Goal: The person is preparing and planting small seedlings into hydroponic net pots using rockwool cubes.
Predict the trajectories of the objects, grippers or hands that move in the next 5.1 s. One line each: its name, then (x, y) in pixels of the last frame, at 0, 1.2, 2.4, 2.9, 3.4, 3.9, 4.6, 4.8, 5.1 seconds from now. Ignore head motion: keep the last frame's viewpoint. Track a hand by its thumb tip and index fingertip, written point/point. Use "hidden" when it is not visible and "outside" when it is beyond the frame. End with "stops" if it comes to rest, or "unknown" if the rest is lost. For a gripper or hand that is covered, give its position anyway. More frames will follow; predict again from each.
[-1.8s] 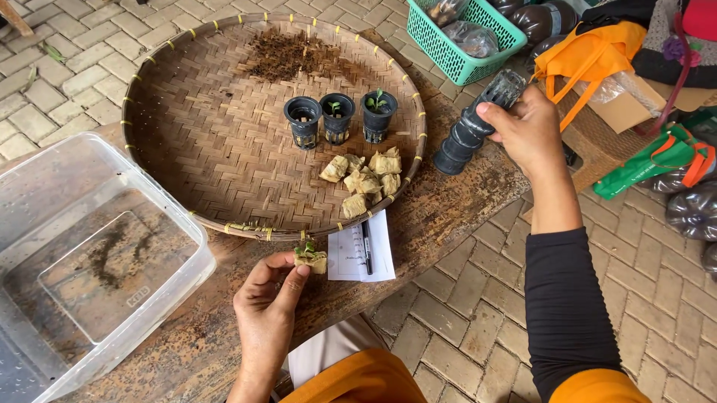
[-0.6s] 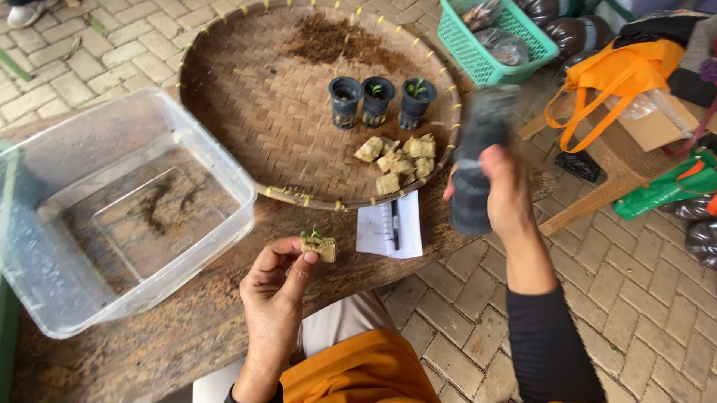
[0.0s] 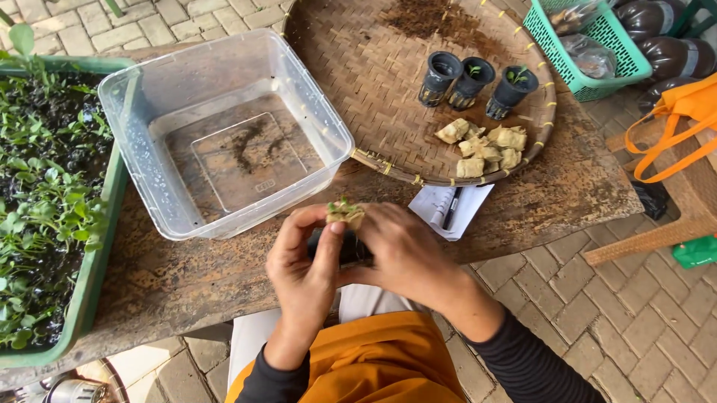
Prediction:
stack of black net pots: (339, 246) (308, 231) stops
single black net pot: hidden (421, 220) (408, 223) (407, 232) (409, 225) (411, 224) (411, 223) (408, 220) (427, 214)
rockwool cube with seedling: (344, 214) (360, 197) (415, 216) (413, 219) (412, 222) (410, 224) hidden hidden hidden
left hand: (337, 225)/(331, 212) (352, 206)/(347, 192) (394, 244)/(387, 167) (389, 245)/(390, 180) (385, 237)/(386, 176) (384, 238)/(380, 172) (383, 237)/(377, 174) (390, 240)/(366, 170) (406, 242)/(383, 171)
right hand: (338, 283)/(340, 213) (408, 242)/(426, 203) (427, 219)/(443, 163) (413, 227)/(402, 186) (445, 244)/(424, 196) (443, 227)/(435, 191) (425, 238)/(415, 179) (414, 253)/(398, 204) (425, 243)/(399, 201)

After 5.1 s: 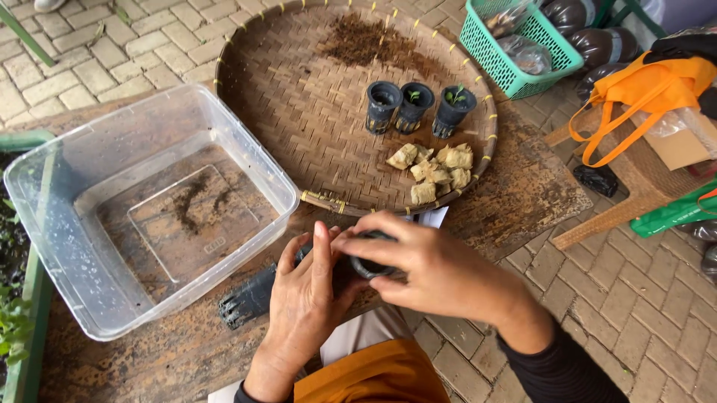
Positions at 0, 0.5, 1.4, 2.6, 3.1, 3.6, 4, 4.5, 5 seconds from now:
single black net pot: (372, 254) (499, 48) (472, 88) stops
white paper note: (431, 217) (431, 217) (431, 217) (391, 264) (392, 271) (387, 270) (385, 277) (387, 294) (375, 313)
black pen: (411, 227) (411, 227) (411, 227) (413, 255) (416, 264) (410, 257) (414, 261) (426, 282) (373, 359)
left hand: (362, 282)/(315, 224) (359, 274)/(332, 219) (341, 252)/(341, 222) (405, 319)/(403, 284) (390, 322)/(392, 302) (381, 306)/(367, 287) (379, 307)/(363, 284) (363, 333)/(365, 309) (350, 333)/(351, 308)
right hand: (375, 284)/(341, 248) (489, 49)/(497, 11) (499, 101)/(492, 86) (422, 276)/(418, 268) (435, 267)/(411, 257) (441, 254)/(416, 244) (434, 264)/(410, 259) (431, 299)/(420, 288) (382, 396)/(369, 379)

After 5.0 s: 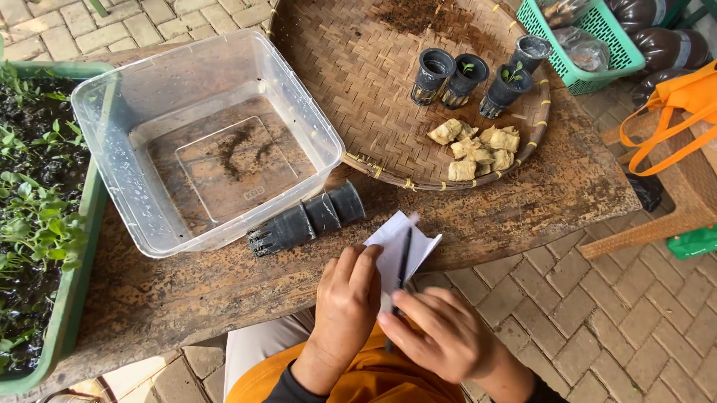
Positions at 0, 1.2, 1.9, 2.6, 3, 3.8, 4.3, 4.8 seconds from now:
single black net pot: (529, 54) (529, 54) (529, 54) (529, 54) (529, 54) (573, 29) (611, 2) (554, 33)
rockwool cube with seedling: hidden hidden hidden hidden hidden (558, 47) (588, 30) hidden
white paper note: (400, 252) (378, 221) (315, 149) stops
black pen: (400, 282) (384, 228) hidden hidden hidden hidden hidden hidden
round woven bamboo tray: (409, 82) (409, 82) (409, 82) (414, 79) (445, 67) outside stops
left hand: (371, 271)/(376, 245) (380, 278)/(385, 243) (374, 269)/(396, 228) (362, 258)/(374, 222) (353, 230)/(358, 190) (318, 219)/(318, 213) (325, 217)/(325, 209) unknown
right hand: (398, 328)/(389, 309) (395, 290)/(388, 276) (409, 254)/(403, 249) (521, 138)/(532, 118) (538, 139)/(548, 123) (540, 70)/(594, 1) (562, 57)/outside (538, 65)/outside

